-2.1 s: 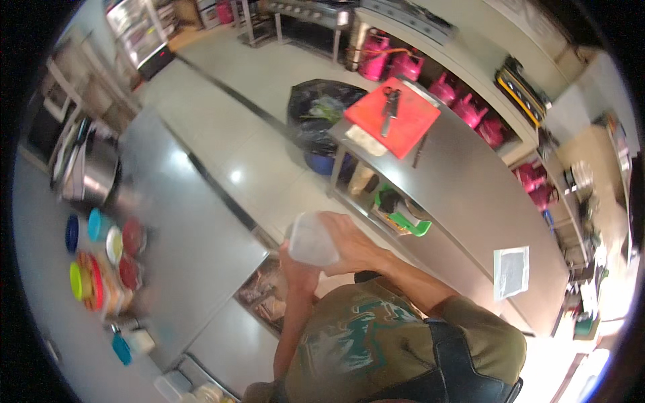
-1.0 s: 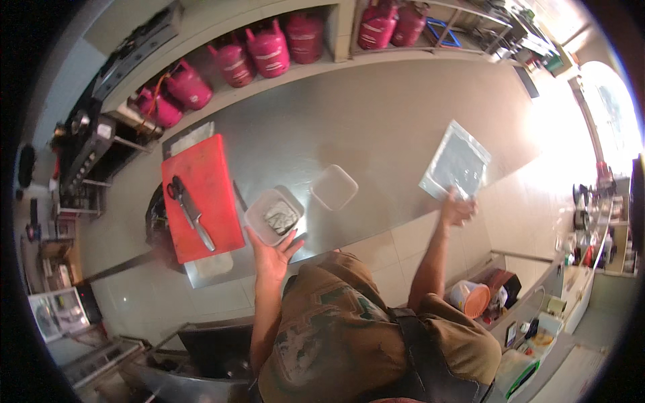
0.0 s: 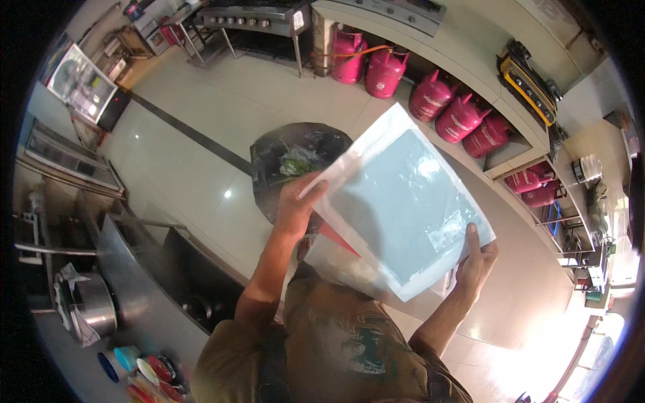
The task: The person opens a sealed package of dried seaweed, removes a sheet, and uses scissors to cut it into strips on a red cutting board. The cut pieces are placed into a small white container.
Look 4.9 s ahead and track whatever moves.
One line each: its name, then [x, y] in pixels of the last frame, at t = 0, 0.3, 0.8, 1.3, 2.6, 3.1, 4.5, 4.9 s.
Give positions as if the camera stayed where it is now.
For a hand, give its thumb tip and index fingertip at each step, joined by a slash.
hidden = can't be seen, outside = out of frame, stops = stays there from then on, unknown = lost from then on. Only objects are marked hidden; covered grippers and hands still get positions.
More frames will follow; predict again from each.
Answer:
nori seaweed package: [400, 201] [355, 172] [438, 214] [337, 169] [415, 159] [399, 202] [390, 204] [378, 192]
black-handled scissors: [401, 199] [401, 199] [401, 199] [401, 199] [354, 247] [360, 251] [354, 257] [349, 243]
left hand: [322, 182]/[330, 175] [309, 185]/[312, 183] [342, 201]/[331, 177] [269, 127]/[267, 120] [307, 146]/[304, 137] [350, 223]/[348, 211] [346, 245]/[343, 231] [343, 241]/[341, 225]
right hand: [474, 226]/[474, 219] [451, 222]/[451, 213] [432, 220]/[430, 216] [434, 211]/[432, 208] [361, 257]/[357, 240] [359, 253]/[382, 246] [346, 259]/[347, 265] [342, 246]/[345, 253]

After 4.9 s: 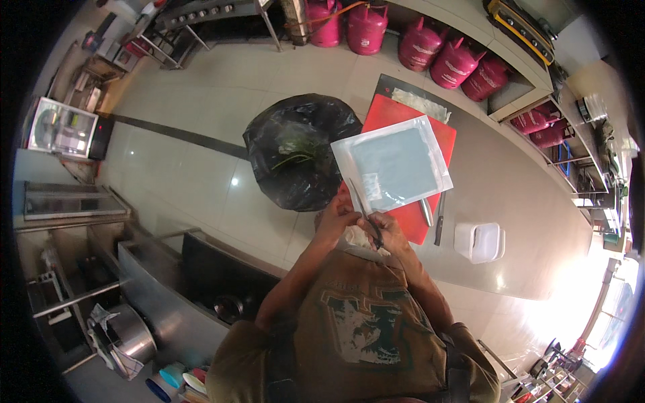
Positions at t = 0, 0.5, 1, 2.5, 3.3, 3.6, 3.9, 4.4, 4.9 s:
nori seaweed package: [392, 165] [388, 166] [385, 164] [402, 162] [430, 170] [434, 172] [432, 180] [391, 183] [391, 183]
black-handled scissors: [366, 219] [369, 217] [375, 212] [398, 225] [410, 201] [408, 181] [400, 178] [419, 179] [448, 177]
thin strip of white plastic packaging: hidden hidden hidden hidden hidden [388, 215] [381, 201] [337, 172] [324, 174]
left hand: [359, 214]/[354, 197] [350, 187]/[348, 187] [354, 187]/[355, 183] [383, 179]/[385, 172] [396, 201]/[400, 199] [389, 201]/[393, 198] [381, 200]/[383, 199] [336, 172]/[336, 170] [302, 153]/[301, 152]
right hand: [359, 221]/[363, 227] [362, 224]/[366, 227] [368, 220]/[372, 221] [389, 238]/[395, 227] [405, 209]/[401, 209] [413, 184]/[398, 197] [403, 177]/[390, 192] [409, 171]/[416, 173] [442, 181]/[451, 182]

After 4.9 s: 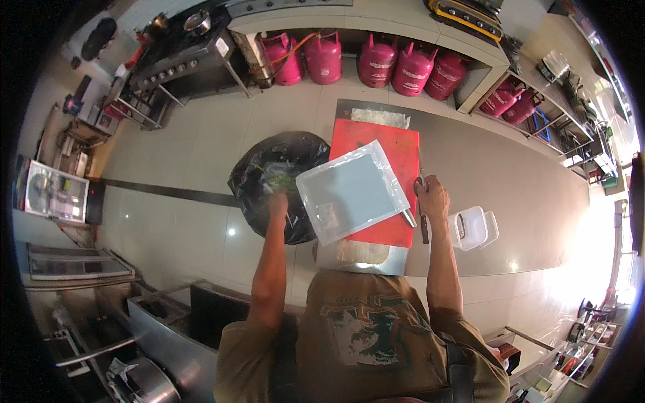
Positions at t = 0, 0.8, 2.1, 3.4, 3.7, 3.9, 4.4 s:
nori seaweed package: [352, 192] [356, 184] [383, 208] [356, 222] [355, 222] [352, 219] [349, 222]
thin strip of white plastic packaging: [306, 205] [287, 212] stops
left hand: [285, 189]/[285, 189] [347, 205]/[346, 206] [360, 214]/[350, 224] [358, 223]/[351, 202] [360, 224]/[349, 202] [369, 226]/[350, 198] [361, 225]/[345, 195]
right hand: [417, 185]/[426, 183] [343, 223]/[351, 201] [423, 209]/[424, 205] [371, 228]/[367, 223] [373, 227]/[370, 221] [373, 229]/[370, 222] [365, 231]/[362, 222]

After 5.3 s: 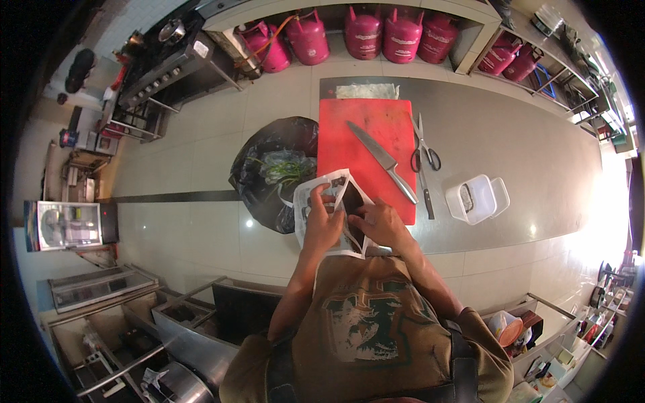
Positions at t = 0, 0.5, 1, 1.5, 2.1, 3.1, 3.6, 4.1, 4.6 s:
nori seaweed package: [333, 214] [340, 212] [355, 205] [354, 208] [348, 208] [337, 212] [334, 212] [340, 187] [333, 148]
dark nori sheet: hidden hidden hidden [403, 199] [398, 184] [418, 131] [404, 141] stops
left hand: [342, 209]/[325, 183] [361, 208]/[349, 185] [357, 194]/[342, 176] [325, 212]/[314, 204] [309, 214]/[308, 207] [307, 226]/[307, 216] [300, 221]/[303, 214] [275, 199]/[279, 190] [382, 236]/[349, 162]
right hand: [355, 219]/[361, 214] [367, 214]/[369, 207] [393, 203]/[394, 201] [391, 217]/[382, 203] [396, 203]/[392, 192] [443, 147]/[445, 139] [378, 220]/[385, 215] [398, 167]/[391, 157] [349, 195]/[346, 180]

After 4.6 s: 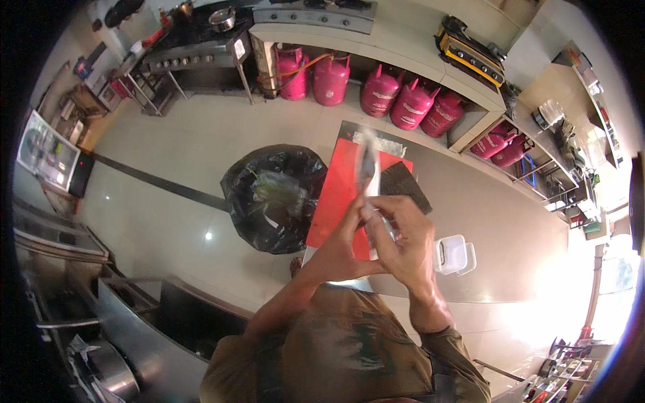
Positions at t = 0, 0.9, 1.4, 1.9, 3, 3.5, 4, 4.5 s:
nori seaweed package: [368, 176] [372, 247] [364, 260] [372, 246] [413, 237] [480, 254] stops
dark nori sheet: [403, 186] [403, 186] [403, 186] [403, 186] [403, 186] [403, 186] [403, 186] [391, 195]
left hand: [385, 258]/[370, 193] [339, 238]/[346, 228] [354, 244]/[360, 238] [371, 241]/[378, 236] [428, 287]/[430, 266] [414, 394]/[415, 400] outside/[378, 396] [364, 375]/[394, 365]
right hand: [375, 215]/[375, 203] [430, 263]/[434, 257] [416, 271]/[418, 265] [412, 258]/[414, 253] [463, 248]/[460, 248] [506, 272]/[509, 277] [414, 226]/[423, 212] [402, 213]/[416, 216]

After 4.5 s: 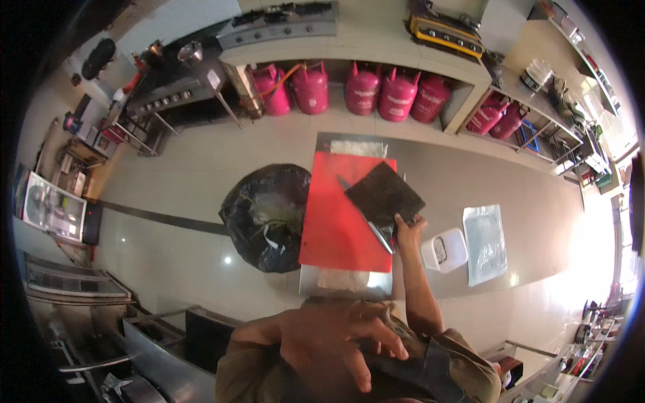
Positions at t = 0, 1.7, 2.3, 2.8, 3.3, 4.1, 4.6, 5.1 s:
black-handled scissors: hidden [403, 215] [392, 208] [390, 232] [390, 237] [323, 254] [315, 250] [371, 223]
steel chef's knife: [370, 222] [370, 222] [382, 185] [380, 194] stops
dark nori sheet: [385, 196] [316, 237] [332, 227] [345, 234] [344, 236] [340, 234] [338, 225] [335, 244]
left hand: [321, 393]/[359, 385] [299, 237]/[297, 233] [312, 229]/[311, 222] [323, 220]/[327, 219] [324, 251]/[326, 237] [323, 231]/[333, 228] [329, 226]/[340, 232] [324, 228]/[336, 232]
right hand: [398, 214]/[415, 214] [399, 218]/[405, 209] [391, 219]/[400, 207] [378, 243]/[388, 236] [373, 249]/[388, 243] [342, 274]/[341, 256] [332, 268]/[332, 250] [351, 238]/[378, 224]

